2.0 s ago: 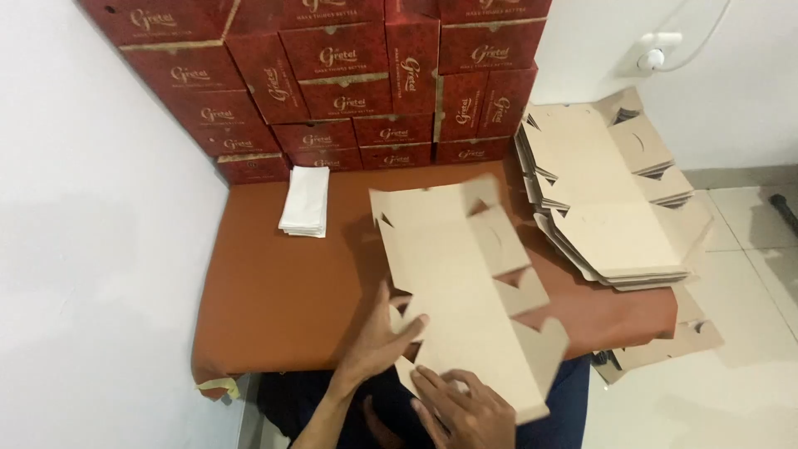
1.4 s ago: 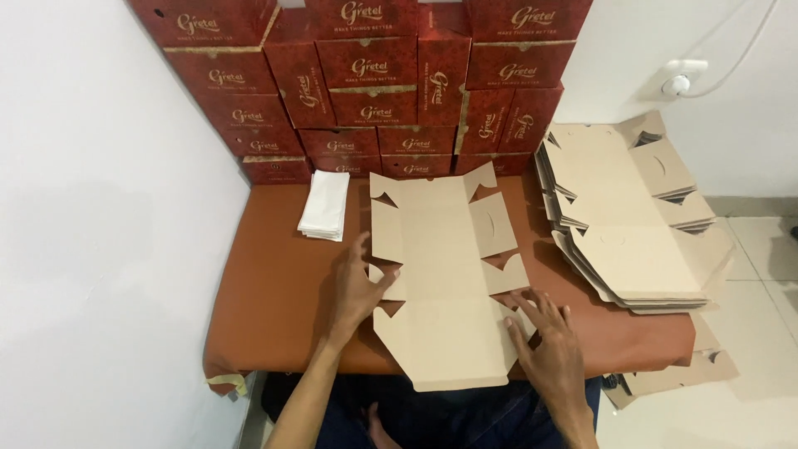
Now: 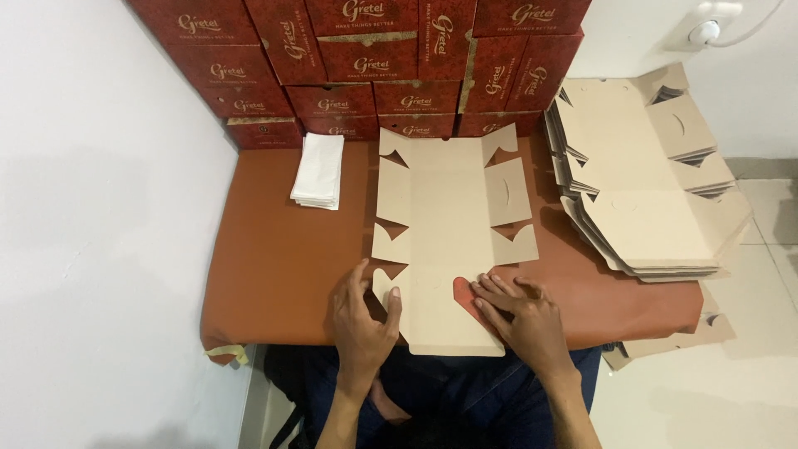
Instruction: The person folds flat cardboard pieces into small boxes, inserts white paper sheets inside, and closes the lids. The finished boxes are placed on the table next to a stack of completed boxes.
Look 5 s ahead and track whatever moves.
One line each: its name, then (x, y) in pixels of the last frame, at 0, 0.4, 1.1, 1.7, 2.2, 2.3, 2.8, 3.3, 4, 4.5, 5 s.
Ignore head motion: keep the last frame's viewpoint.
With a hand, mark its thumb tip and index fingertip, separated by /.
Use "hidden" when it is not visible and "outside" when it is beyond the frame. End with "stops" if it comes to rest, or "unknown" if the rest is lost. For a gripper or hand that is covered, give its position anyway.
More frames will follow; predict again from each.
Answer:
left hand: (395, 291)/(366, 262) (394, 303)/(393, 285) (460, 334)/(437, 288) (405, 304)/(393, 267) (422, 344)/(427, 309) (447, 369)/(428, 310) (443, 333)/(424, 313) (445, 333)/(426, 315) (449, 336)/(425, 313) (435, 320)/(428, 306) (417, 274)/(391, 240)
right hand: (479, 303)/(474, 284) (480, 302)/(476, 284) (470, 323)/(475, 284) (523, 310)/(530, 268) (502, 333)/(478, 314) (478, 365)/(478, 314) (468, 329)/(483, 314) (486, 326)/(489, 303) (477, 278)/(500, 231) (475, 279)/(467, 247) (471, 280)/(463, 251)

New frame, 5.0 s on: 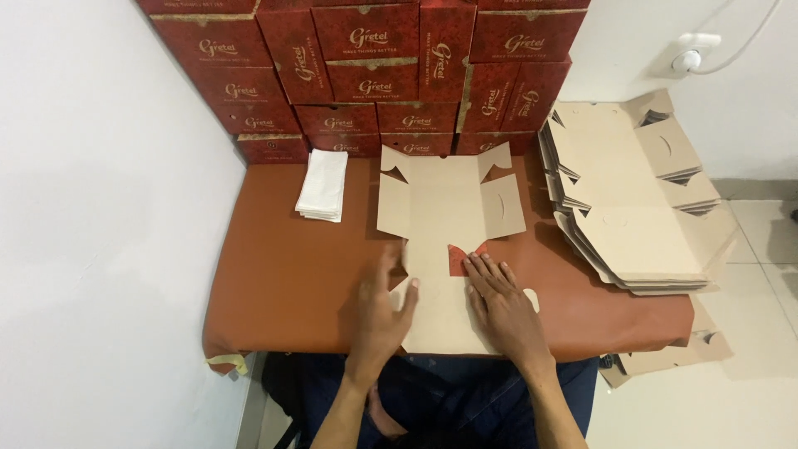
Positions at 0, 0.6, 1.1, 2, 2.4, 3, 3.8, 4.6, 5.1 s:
red and tan cardboard box blank: (446, 249) (449, 246) (451, 250) (450, 251) (451, 282) (456, 248) (448, 239) (449, 237) (449, 232)
left hand: (416, 280)/(391, 248) (450, 292)/(428, 257) (418, 269)/(422, 223) (420, 373)/(423, 282) (385, 353)/(414, 336) (414, 237)/(401, 204) (426, 239)/(415, 204) (436, 265)/(416, 200) (436, 247)/(411, 194)
right hand: (467, 288)/(461, 261) (469, 288)/(462, 258) (473, 288)/(460, 259) (501, 378)/(493, 284) (538, 363)/(499, 333) (508, 230)/(529, 214) (457, 233)/(464, 199) (447, 254)/(458, 200) (460, 236)/(476, 191)

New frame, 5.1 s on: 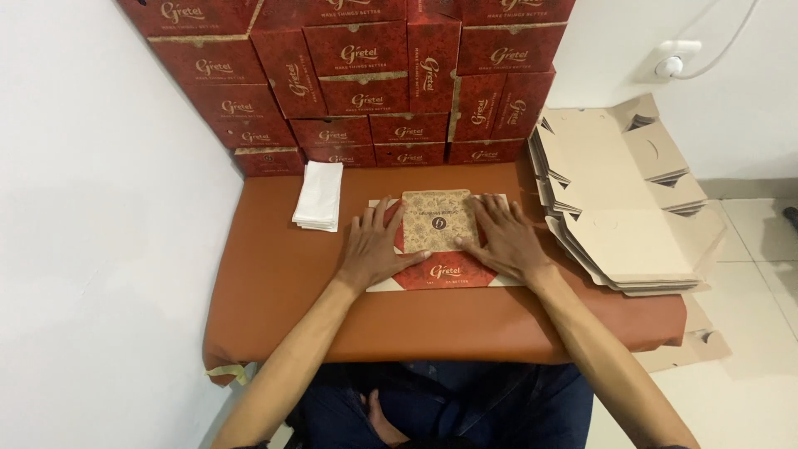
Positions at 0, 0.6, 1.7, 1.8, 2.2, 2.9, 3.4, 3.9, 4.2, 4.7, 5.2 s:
red and tan cardboard box blank: (443, 241) (439, 229) (440, 246) (440, 245) (439, 245) (439, 250) (431, 260) (443, 260) (441, 254) stops
left hand: (430, 256)/(404, 205) (414, 239)/(384, 184) (408, 256)/(404, 264) (418, 256)/(401, 269) (480, 289)/(455, 251) (453, 305)/(446, 277) (426, 286)/(401, 254) (404, 243)/(414, 222) (389, 208)/(412, 195) (422, 300)/(417, 270) (434, 327)/(403, 274)
right hand: (454, 245)/(469, 201) (478, 224)/(491, 173) (471, 235)/(463, 262) (465, 238)/(461, 262) (460, 235)/(451, 226) (472, 216)/(447, 216) (505, 270)/(483, 269) (489, 323)/(472, 296) (483, 327)/(468, 306) (487, 320)/(543, 275) (452, 334)/(455, 293)

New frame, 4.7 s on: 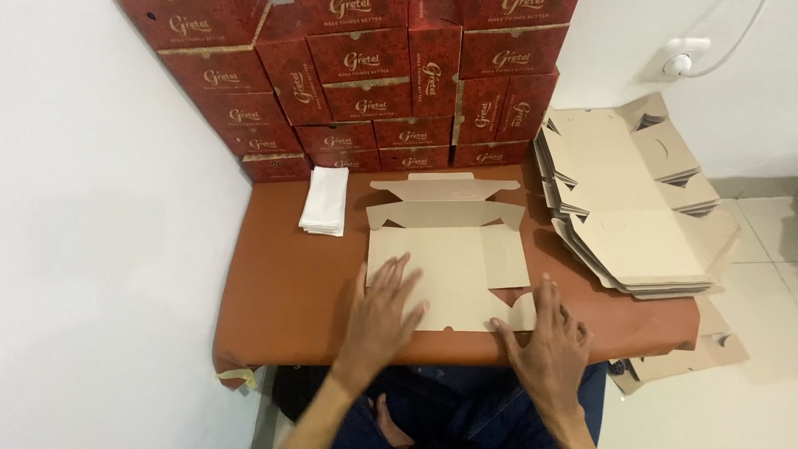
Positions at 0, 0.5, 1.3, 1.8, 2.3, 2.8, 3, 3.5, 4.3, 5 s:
red and tan cardboard box blank: (446, 256) (443, 253) (442, 252) (442, 252) (445, 264) (445, 257) (447, 258) (446, 261) (440, 242) (438, 240)
left hand: (426, 302)/(421, 272) (438, 329)/(406, 277) (448, 346)/(430, 304) (416, 321)/(403, 277) (407, 336)/(398, 307) (437, 372)/(428, 319) (430, 359)/(428, 320) (431, 353)/(422, 322) (418, 273)/(415, 266) (429, 279)/(424, 247)
right hand: (492, 322)/(548, 277) (456, 336)/(459, 295) (457, 332)/(453, 308) (455, 332)/(478, 275) (504, 335)/(511, 295) (495, 266)/(492, 229) (499, 246)/(487, 231) (502, 256)/(493, 227) (474, 274)/(475, 259) (450, 291)/(449, 255)

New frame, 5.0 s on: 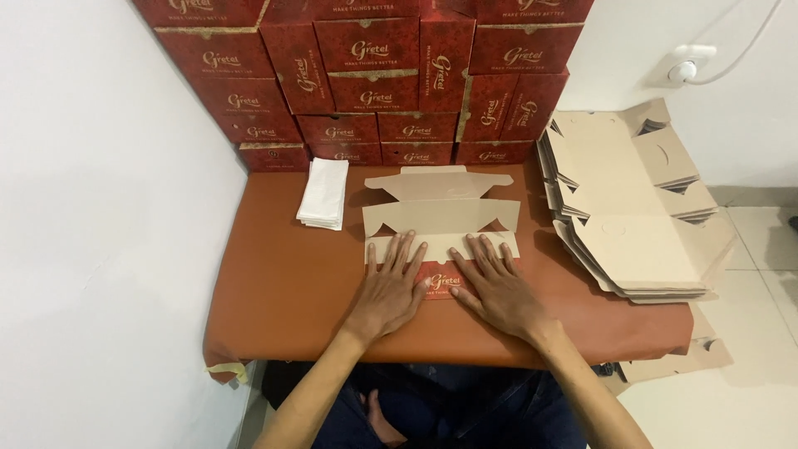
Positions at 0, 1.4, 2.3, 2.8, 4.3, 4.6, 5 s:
red and tan cardboard box blank: (440, 239) (445, 258) (443, 260) (443, 259) (445, 261) (437, 257) (434, 261)
left hand: (430, 279)/(426, 246) (433, 324)/(434, 289) (433, 322)/(435, 290) (391, 236)/(391, 213) (444, 308)/(403, 256) (402, 295)/(392, 276) (386, 298)/(382, 280)
right hand: (450, 291)/(450, 254) (496, 241)/(496, 219) (460, 273)/(451, 251) (458, 273)/(449, 253) (512, 203)/(513, 202) (490, 192)/(503, 187) (498, 186)/(494, 191)

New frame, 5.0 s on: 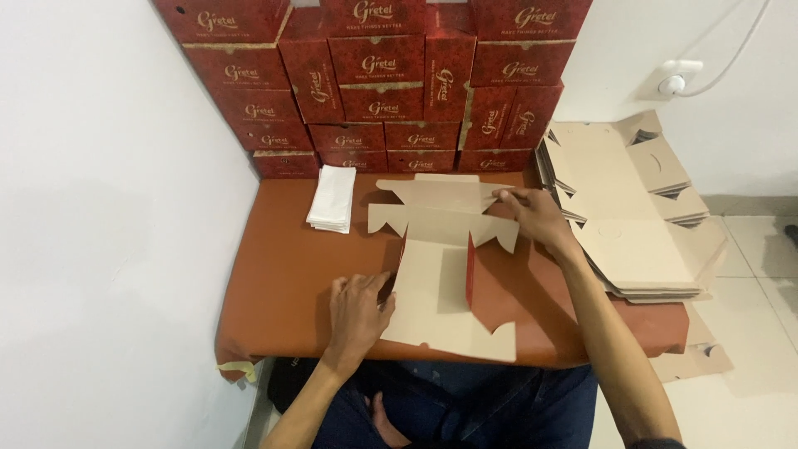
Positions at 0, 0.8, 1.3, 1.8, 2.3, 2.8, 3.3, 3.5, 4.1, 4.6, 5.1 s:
red and tan cardboard box blank: (439, 262) (490, 241) (469, 234) (481, 235) (478, 230) (479, 231) (484, 228) (486, 228) stops
left hand: (393, 297)/(389, 280) (424, 216)/(427, 202) (400, 246)/(410, 210) (391, 270)/(403, 252) (364, 283)/(405, 277) (381, 305)/(407, 287) (424, 261)/(431, 248) (434, 257)/(440, 247) (423, 257)/(423, 248) (439, 257)/(444, 249) (444, 261)/(447, 245)
right hand: (500, 190)/(496, 196) (554, 288)/(569, 264) (495, 267)/(495, 237) (465, 262)/(461, 260) (460, 257)/(451, 259) (463, 250)/(453, 258) (459, 259)/(448, 261) (458, 259)/(449, 260) (460, 259)/(448, 251) (458, 262)/(447, 254) (476, 244)/(461, 223)

